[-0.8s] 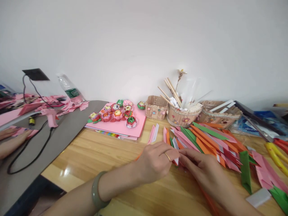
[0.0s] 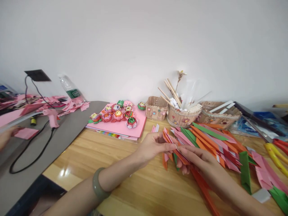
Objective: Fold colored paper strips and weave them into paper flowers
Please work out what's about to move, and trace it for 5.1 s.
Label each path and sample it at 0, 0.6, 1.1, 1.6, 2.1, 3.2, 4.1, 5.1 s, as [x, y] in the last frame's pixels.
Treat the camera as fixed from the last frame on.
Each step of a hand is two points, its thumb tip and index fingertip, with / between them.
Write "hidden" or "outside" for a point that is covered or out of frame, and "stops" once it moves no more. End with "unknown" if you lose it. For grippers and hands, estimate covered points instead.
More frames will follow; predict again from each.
left hand: [179, 146]/[177, 144] [182, 149]/[174, 150] [180, 146]/[174, 147] [173, 142]/[172, 144] [181, 145]/[173, 146] [177, 146]/[171, 150] [167, 139]/[171, 144] [175, 147]/[174, 146]
right hand: [177, 149]/[174, 158] [176, 158]/[172, 159] [183, 149]/[179, 153] [185, 147]/[181, 146] [182, 153]/[178, 152] [181, 153]/[177, 151] [177, 148]/[178, 149] [177, 147]/[178, 150]

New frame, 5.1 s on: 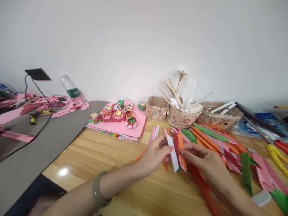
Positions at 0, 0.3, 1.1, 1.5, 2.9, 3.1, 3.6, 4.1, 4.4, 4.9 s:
stack of folded orange, pink, red and white paper strips: [177, 151] [175, 151] [176, 150] [176, 150] [166, 138] [167, 139] [174, 138] [175, 140] [175, 142] [173, 140]
left hand: [176, 148]/[174, 146] [183, 154]/[177, 147] [179, 144]/[170, 144] [179, 146]/[169, 145] [170, 135]/[167, 139] [169, 137]/[168, 142] [170, 134]/[167, 138] [178, 142]/[175, 141] [180, 144]/[175, 144] [172, 137]/[170, 142]
right hand: [178, 148]/[179, 150] [176, 150]/[177, 152] [178, 149]/[176, 147] [177, 149]/[171, 151] [172, 166]/[179, 162] [167, 172]/[170, 173] [193, 152]/[186, 144] [194, 156]/[184, 147] [196, 163]/[180, 152] [192, 155]/[181, 141]

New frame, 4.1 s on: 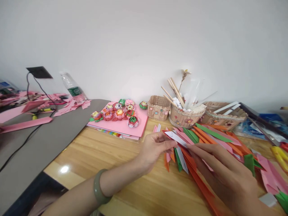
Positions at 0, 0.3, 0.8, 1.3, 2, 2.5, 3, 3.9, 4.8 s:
stack of folded orange, pink, red and white paper strips: [178, 140] [177, 143] [175, 140] [181, 145] [170, 185] [161, 176] [158, 176] [158, 178] [156, 172]
stack of folded orange, pink, red and white paper strips: [137, 167] [137, 167] [137, 167] [137, 167] [138, 170] [137, 172] [135, 173] [135, 173] [132, 174]
left hand: [180, 142]/[177, 142] [183, 145]/[177, 145] [175, 138]/[173, 142] [178, 142]/[180, 139] [144, 156]/[142, 153] [137, 167]/[137, 166] [136, 167]/[136, 169] [137, 167]/[137, 169] [137, 172]/[132, 168]
right hand: [196, 157]/[186, 148] [199, 164]/[182, 153] [194, 156]/[183, 141] [199, 156]/[186, 145] [187, 191]/[178, 183] [171, 186]/[168, 188] [166, 190]/[164, 186] [163, 191]/[164, 178] [167, 182]/[164, 185]

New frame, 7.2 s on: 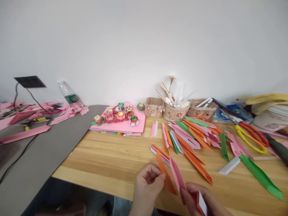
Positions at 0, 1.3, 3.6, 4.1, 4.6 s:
stack of folded orange, pink, red and white paper strips: [176, 179] [177, 173] [172, 175] [172, 178] [172, 174]
left hand: [166, 172]/[161, 180] [176, 179]/[178, 167] [171, 170]/[167, 160] [172, 167]/[170, 161] [172, 168]/[174, 160]

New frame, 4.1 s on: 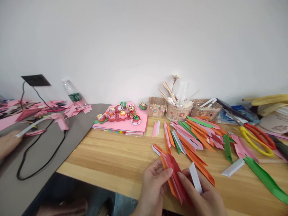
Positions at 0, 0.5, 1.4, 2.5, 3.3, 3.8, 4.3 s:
stack of folded orange, pink, red and white paper strips: [174, 177] [174, 174] [173, 163] [172, 170] [174, 176] [164, 187] [154, 167]
left hand: [174, 167]/[172, 160] [174, 168]/[176, 160] [175, 164]/[174, 155] [175, 171]/[171, 167] [168, 172]/[167, 174] [157, 187]/[158, 186] [150, 162]/[145, 158]
right hand: [179, 172]/[180, 176] [174, 169]/[180, 177] [177, 174]/[177, 153] [180, 164]/[179, 152] [189, 174]/[184, 176] unknown

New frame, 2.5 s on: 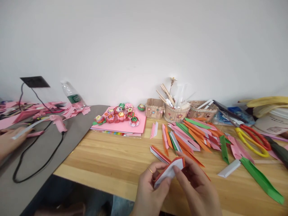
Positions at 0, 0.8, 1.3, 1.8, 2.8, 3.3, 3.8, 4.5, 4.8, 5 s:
stack of folded orange, pink, red and white paper strips: [169, 172] [171, 177] [161, 188] [151, 169] [154, 154] stops
folded orange paper strip: hidden [192, 159] [192, 159] [192, 159] [192, 159] [197, 165] [191, 142] [146, 110] [146, 110] [152, 118]
folded pink paper strip: [153, 130] [153, 130] [153, 130] [153, 130] [153, 130] [153, 130] [153, 132] [153, 134] [158, 124] [165, 119]
left hand: [171, 173]/[168, 168] [164, 173]/[164, 175] [153, 188]/[154, 187] [147, 163]/[143, 160] [149, 145]/[152, 143] [153, 139]/[154, 141] [170, 132]/[171, 134] [148, 108]/[149, 107] [148, 109]/[150, 109] [153, 116]/[155, 115]
right hand: [176, 165]/[176, 153] [184, 175]/[180, 178] unknown

